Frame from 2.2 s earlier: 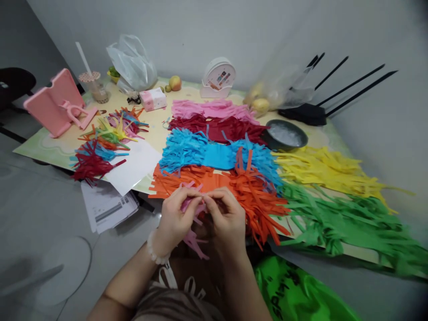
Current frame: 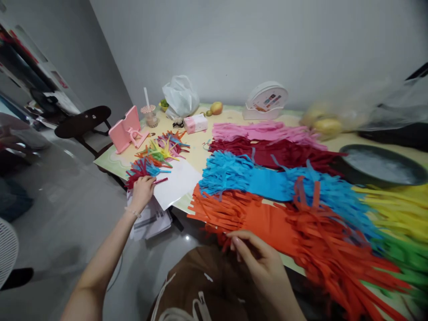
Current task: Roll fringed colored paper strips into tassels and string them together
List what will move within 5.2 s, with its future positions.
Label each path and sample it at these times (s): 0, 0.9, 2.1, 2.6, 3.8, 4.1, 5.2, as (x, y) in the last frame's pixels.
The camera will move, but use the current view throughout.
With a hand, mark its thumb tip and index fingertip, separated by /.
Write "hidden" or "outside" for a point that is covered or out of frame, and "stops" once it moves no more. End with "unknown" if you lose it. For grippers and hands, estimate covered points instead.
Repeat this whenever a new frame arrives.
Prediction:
pink fringed paper tassel: (132, 193) (151, 208) (138, 175) stops
yellow fringed paper sheet: hidden hidden hidden hidden outside outside (343, 207)
left hand: (156, 183)/(158, 180) (148, 206)/(156, 203) (124, 149)/(124, 155) outside outside outside (300, 209)/(304, 212)
right hand: (232, 239)/(226, 240) (157, 217)/(152, 203) (184, 214)/(179, 207) outside outside outside (343, 229)/(339, 202)

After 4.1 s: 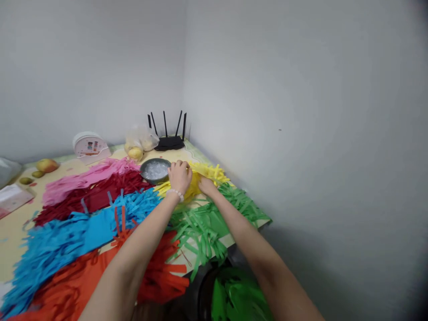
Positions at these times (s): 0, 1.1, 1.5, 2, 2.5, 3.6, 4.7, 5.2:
yellow fringed paper sheet: (192, 182) outside outside outside (26, 305) outside outside outside
left hand: (188, 169)/(189, 170) outside outside outside outside outside outside outside
right hand: (191, 180)/(193, 175) outside outside outside (72, 275)/(62, 288) outside outside (88, 309)/outside

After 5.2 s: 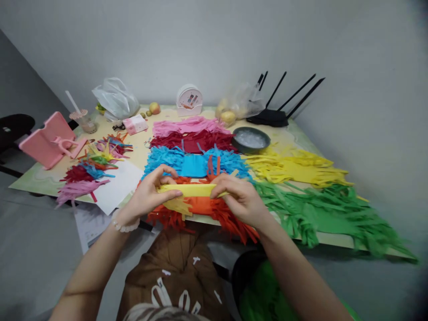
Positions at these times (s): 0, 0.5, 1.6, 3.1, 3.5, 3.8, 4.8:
yellow fringed paper sheet: (194, 190) (178, 197) (177, 202) (179, 201) (180, 201) (177, 208) (184, 209)
left hand: (183, 191)/(176, 186) (166, 198)/(165, 203) (165, 203)/(155, 210) (168, 202)/(176, 199) (164, 202)/(172, 206) (162, 208)/(168, 213) (177, 198)/(185, 196)
right hand: (224, 193)/(213, 201) (189, 198)/(193, 207) (197, 206)/(194, 213) (193, 204)/(189, 199) (197, 207)/(191, 208) (199, 213)/(184, 219) (183, 203)/(179, 204)

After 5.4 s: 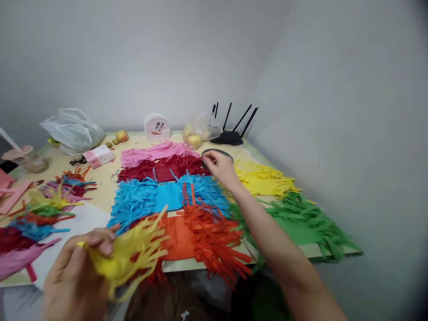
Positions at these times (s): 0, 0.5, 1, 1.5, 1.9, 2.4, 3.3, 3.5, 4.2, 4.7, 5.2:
yellow fringed paper sheet: (141, 281) (126, 282) (114, 283) (139, 285) (130, 310) (133, 308) (141, 298) (143, 308) (136, 318) outside (2, 274)
right hand: (202, 164)/(199, 165) (212, 165)/(214, 162) (207, 156)/(207, 155) (147, 284)/(147, 281) (135, 309)/(141, 298) (136, 304)/(141, 298) (148, 278)/(150, 277) (142, 288)/(144, 283) (139, 282)/(141, 285) (133, 308)/(132, 306) (147, 301)/(147, 303)

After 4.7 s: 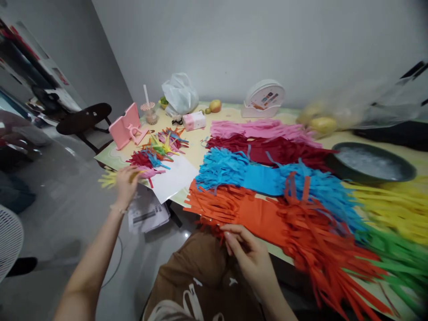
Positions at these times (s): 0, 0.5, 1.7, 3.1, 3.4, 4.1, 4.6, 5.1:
yellow fringed paper sheet: (115, 178) (134, 172) hidden hidden (137, 170) stops
green fringed paper sheet: hidden hidden outside outside outside (250, 213) (260, 206) (279, 228)
left hand: (141, 174)/(141, 174) (157, 176)/(159, 174) outside outside (368, 101)/(355, 105) (226, 208)/(232, 208) (232, 192)/(233, 191) (222, 227)/(241, 216)
right hand: (227, 234)/(222, 233) (238, 238)/(231, 239) outside outside outside (278, 215)/(270, 215) (300, 216)/(305, 232) (403, 276)/(323, 248)

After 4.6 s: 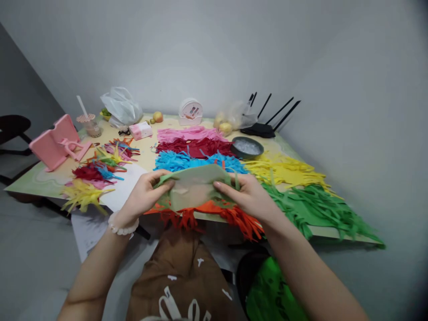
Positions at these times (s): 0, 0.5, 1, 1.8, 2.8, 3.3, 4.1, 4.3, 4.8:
green fringed paper sheet: (194, 186) (201, 194) (209, 192) (203, 193) (204, 206) (200, 212) (201, 214) stops
left hand: (175, 182)/(177, 182) (169, 207)/(182, 196) (187, 187)/(180, 194) (190, 192)/(175, 194) (181, 205)/(186, 207) (185, 208)/(180, 207) (184, 211)/(184, 214) (182, 213)/(183, 218) (185, 215)/(187, 214)
right hand: (213, 184)/(220, 194) (240, 192)/(224, 198) (241, 205)/(220, 179) (216, 188)/(225, 197) (227, 210)/(221, 208) (223, 219)/(217, 221) (218, 216)/(214, 216) (222, 218)/(218, 221) (218, 219)/(214, 217)

